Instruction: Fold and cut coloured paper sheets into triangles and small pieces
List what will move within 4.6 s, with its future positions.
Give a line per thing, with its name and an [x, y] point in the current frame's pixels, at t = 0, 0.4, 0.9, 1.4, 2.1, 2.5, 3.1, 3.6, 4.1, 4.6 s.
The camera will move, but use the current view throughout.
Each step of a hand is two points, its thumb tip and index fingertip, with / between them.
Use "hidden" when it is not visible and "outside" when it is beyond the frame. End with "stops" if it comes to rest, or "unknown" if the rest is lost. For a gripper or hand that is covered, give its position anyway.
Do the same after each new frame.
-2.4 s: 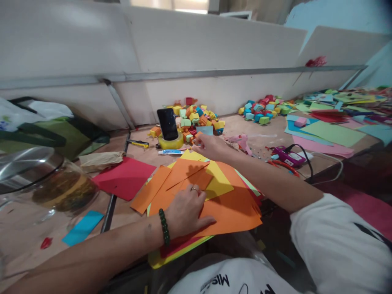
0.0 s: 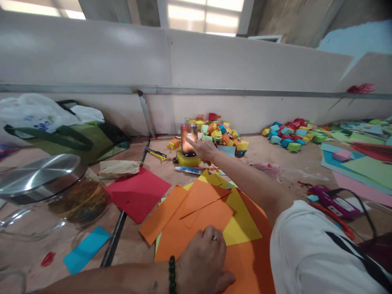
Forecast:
folded orange paper triangle: [203, 199] [203, 199] [203, 199] [203, 199] [211, 204] [210, 201] [213, 199] [210, 205] [215, 199] [211, 199]
left hand: [234, 279]/[218, 243] [234, 278]/[218, 243] [233, 277]/[217, 241] [228, 266]/[217, 240] [212, 212]/[200, 226] [210, 207]/[201, 219] [221, 214]/[211, 218] [226, 216]/[210, 226] [218, 207]/[209, 219] [214, 206]/[208, 208]
right hand: [196, 149]/[187, 141] [200, 151]/[191, 142] [206, 164]/[201, 164] [215, 223]/[215, 214] [221, 210]/[221, 207] [222, 207]/[221, 200] [223, 206]/[225, 205] [222, 217]/[221, 211] [229, 186]/[228, 187] [223, 209]/[221, 198]

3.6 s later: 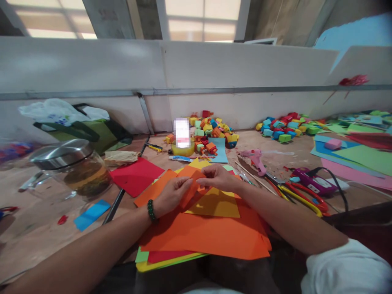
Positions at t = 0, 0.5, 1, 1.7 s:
left hand: [199, 181]/[190, 194] [195, 176]/[190, 189] [194, 178]/[191, 183] [199, 185]/[193, 193]
right hand: [195, 181]/[200, 183] [205, 161]/[209, 165] [198, 177]/[201, 173] [194, 181]/[195, 167]

